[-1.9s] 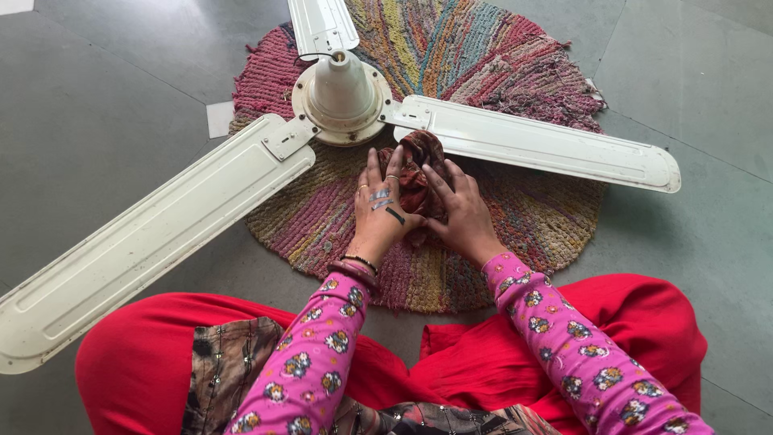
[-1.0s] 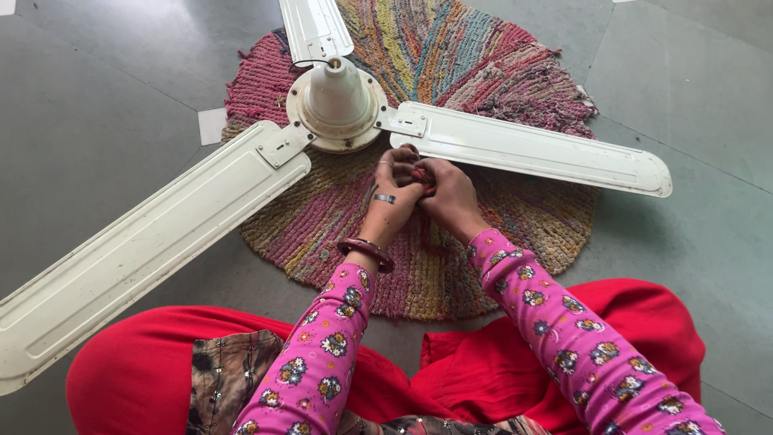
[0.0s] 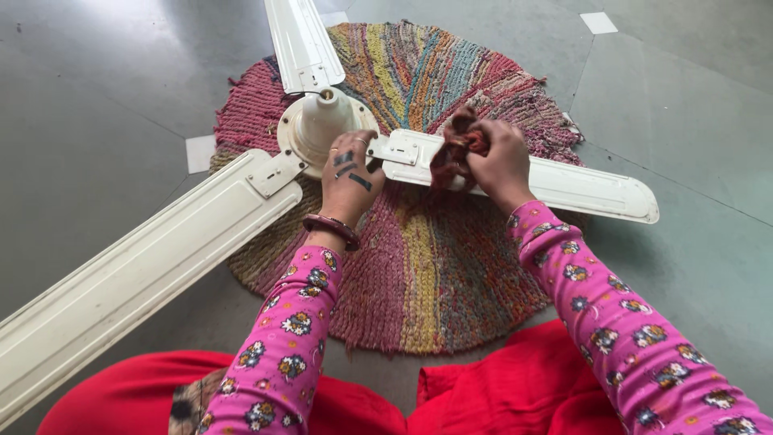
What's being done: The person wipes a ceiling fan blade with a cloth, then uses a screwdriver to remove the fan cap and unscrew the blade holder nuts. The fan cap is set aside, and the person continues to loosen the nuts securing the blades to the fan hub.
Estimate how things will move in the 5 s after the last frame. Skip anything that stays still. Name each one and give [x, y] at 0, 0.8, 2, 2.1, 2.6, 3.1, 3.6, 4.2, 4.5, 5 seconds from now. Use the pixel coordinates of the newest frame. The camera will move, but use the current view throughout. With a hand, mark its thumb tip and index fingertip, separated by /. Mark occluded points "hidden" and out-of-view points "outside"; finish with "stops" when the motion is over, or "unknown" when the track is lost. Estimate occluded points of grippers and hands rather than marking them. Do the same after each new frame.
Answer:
reddish-brown cloth: [459, 147] [447, 149] [531, 166] [533, 167] [413, 135] [543, 151] [457, 157] [604, 175] [573, 171] [595, 170]
left hand: [379, 166]/[371, 131] [385, 196]/[384, 149] [387, 200]/[388, 150] [387, 201]/[386, 150] [388, 197]/[385, 147] [387, 200]/[385, 149] [387, 197]/[383, 148] [389, 197]/[386, 145] [440, 197]/[437, 152] [476, 201]/[480, 156]
right hand: [475, 154]/[476, 135] [452, 161]/[454, 142] [508, 178]/[534, 159] [507, 175]/[537, 163] [404, 149]/[406, 127] [536, 164]/[545, 148] [448, 180]/[457, 160] [590, 179]/[614, 171] [550, 181]/[569, 176] [586, 170]/[596, 169]

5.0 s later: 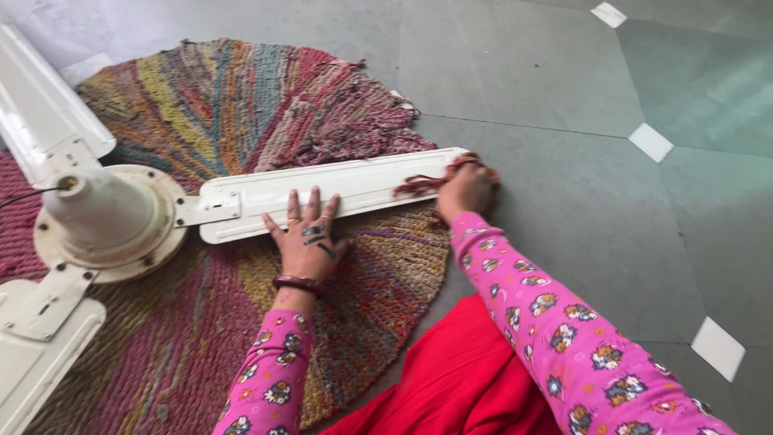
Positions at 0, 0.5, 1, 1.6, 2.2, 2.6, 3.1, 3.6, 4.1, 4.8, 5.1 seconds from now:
reddish-brown cloth: [461, 173] [437, 159] [408, 175] [461, 168] [357, 208] [298, 223] [243, 231] [226, 244] [215, 251] [195, 347] [239, 379]
left hand: [349, 245]/[337, 196] [352, 247]/[340, 200] [352, 244]/[342, 197] [346, 248]/[331, 196] [307, 267]/[292, 210] [250, 300]/[213, 243] [238, 240]/[245, 231] [236, 241]/[245, 233] [220, 251]/[241, 242] [218, 254]/[244, 256] [255, 259]/[249, 254]
right hand: [453, 175]/[463, 172] [435, 162]/[440, 149] [396, 179]/[400, 160] [444, 176]/[462, 155] [342, 223]/[352, 193] [312, 230]/[301, 206] [273, 239]/[261, 213] [264, 244]/[256, 226] [276, 224]/[275, 202] [250, 329]/[249, 291] [365, 252]/[363, 259]

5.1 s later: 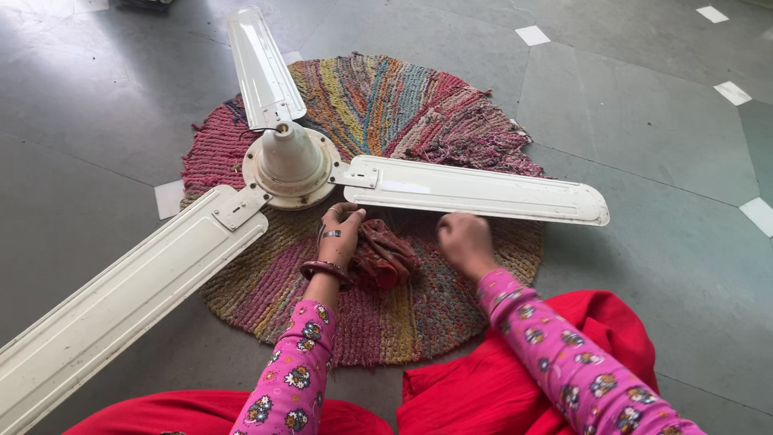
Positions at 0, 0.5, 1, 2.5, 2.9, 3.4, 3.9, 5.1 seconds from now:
green-handled screwdriver: hidden hidden [415, 236] [352, 188] [399, 186] [391, 192] [383, 192] [349, 159]
white cone-shaped fan cap: [289, 153] [289, 153] [289, 153] [289, 153] [289, 153] [289, 153] [289, 153] [280, 129]
white three-blade ceiling fan: [291, 169] [291, 169] [291, 169] [307, 196] [316, 206] [311, 203] [309, 202] [304, 208]
left hand: [359, 213]/[353, 210] [356, 213]/[344, 203] [328, 202]/[321, 201] [302, 229]/[300, 232] [339, 238]/[307, 244] [378, 245]/[361, 218] [378, 246]/[362, 220] [299, 132]/[254, 118]
right hand: [446, 224]/[441, 231] [447, 211]/[456, 193] [429, 246]/[426, 235] [359, 203]/[359, 184] [406, 197]/[410, 184] [397, 198]/[397, 187] [391, 192]/[385, 182] [350, 174]/[351, 142]

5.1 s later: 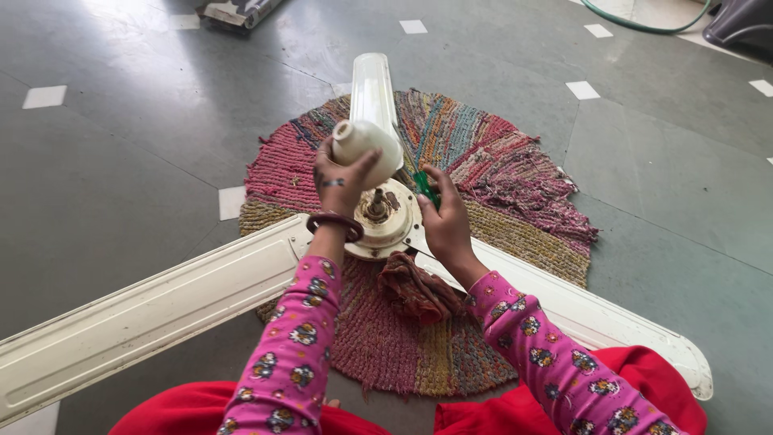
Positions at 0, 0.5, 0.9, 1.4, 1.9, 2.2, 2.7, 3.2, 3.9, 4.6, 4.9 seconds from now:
green-handled screwdriver: [422, 182] [368, 194] [393, 191] [474, 234] [461, 228] [454, 220] [439, 210] [431, 217] stops
white cone-shaped fan cap: [365, 149] [285, 169] [312, 194] [297, 195] stops
left hand: [379, 153]/[338, 136] [289, 158]/[264, 167] [303, 175]/[276, 172] [414, 232]/[411, 204] [423, 263]/[416, 238] [423, 265]/[414, 237] [423, 262]/[411, 229] [422, 266]/[414, 233] [418, 263]/[411, 234] [406, 247]/[412, 236] [409, 251]/[412, 235]
right hand: [421, 196]/[425, 167] [375, 215]/[372, 185] [404, 213]/[400, 190] [481, 240]/[482, 231] [465, 232]/[466, 229] [462, 224]/[459, 217] [440, 205]/[444, 193] [438, 193]/[444, 199] [445, 198]/[461, 198] [451, 196]/[462, 198] [446, 193]/[470, 197]

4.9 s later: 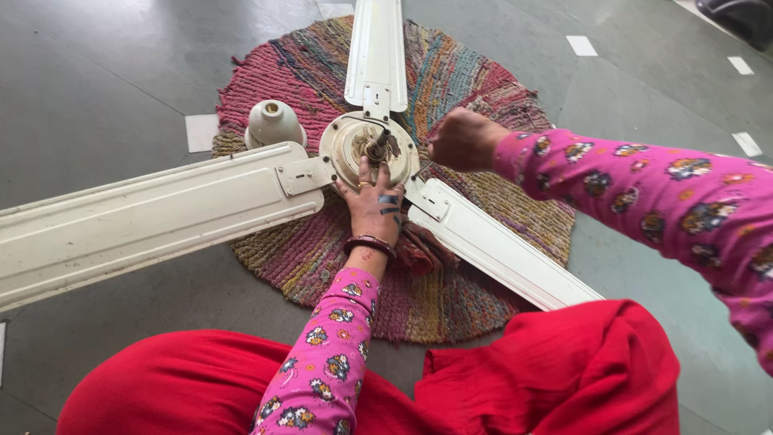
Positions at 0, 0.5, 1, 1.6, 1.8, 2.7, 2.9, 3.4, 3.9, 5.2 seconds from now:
green-handled screwdriver: [426, 167] [420, 162] [436, 158] [431, 164] [442, 159] [431, 164] [437, 156] [446, 154] stops
left hand: [396, 200]/[400, 185] [397, 197]/[401, 183] [402, 211]/[401, 182] [396, 196]/[401, 183] [397, 201]/[402, 181] [399, 203]/[402, 181] [402, 209]/[397, 176] [402, 191]/[360, 138] stops
right hand: [442, 142]/[467, 148] [440, 136]/[455, 138] [446, 154]/[470, 149] [447, 144]/[469, 145] [448, 169]/[470, 155] [446, 148]/[463, 152] [452, 150]/[470, 146] [456, 150]/[451, 146] [457, 146]/[454, 143] [448, 155]/[483, 159]

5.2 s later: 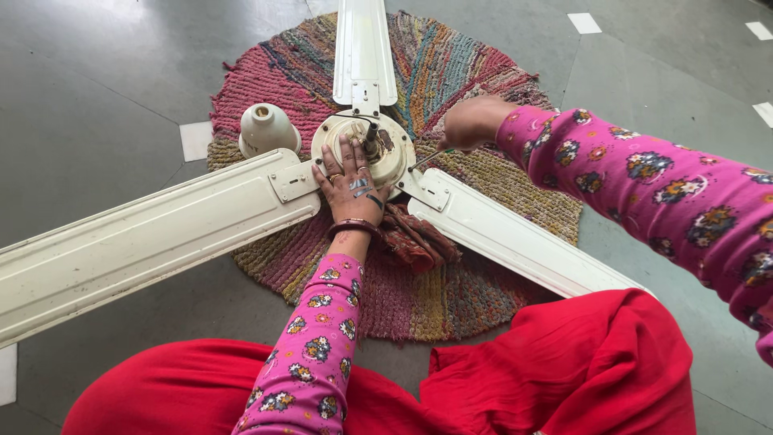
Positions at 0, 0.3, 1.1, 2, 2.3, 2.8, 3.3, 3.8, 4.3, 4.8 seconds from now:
right hand: [437, 151]/[473, 153] [433, 154]/[463, 137] [440, 155]/[466, 144] [438, 152]/[448, 140] [437, 152]/[451, 139] [448, 133]/[454, 139] [434, 153]/[461, 139] [442, 163]/[479, 152] [456, 126]/[452, 134] [442, 138]/[465, 133]

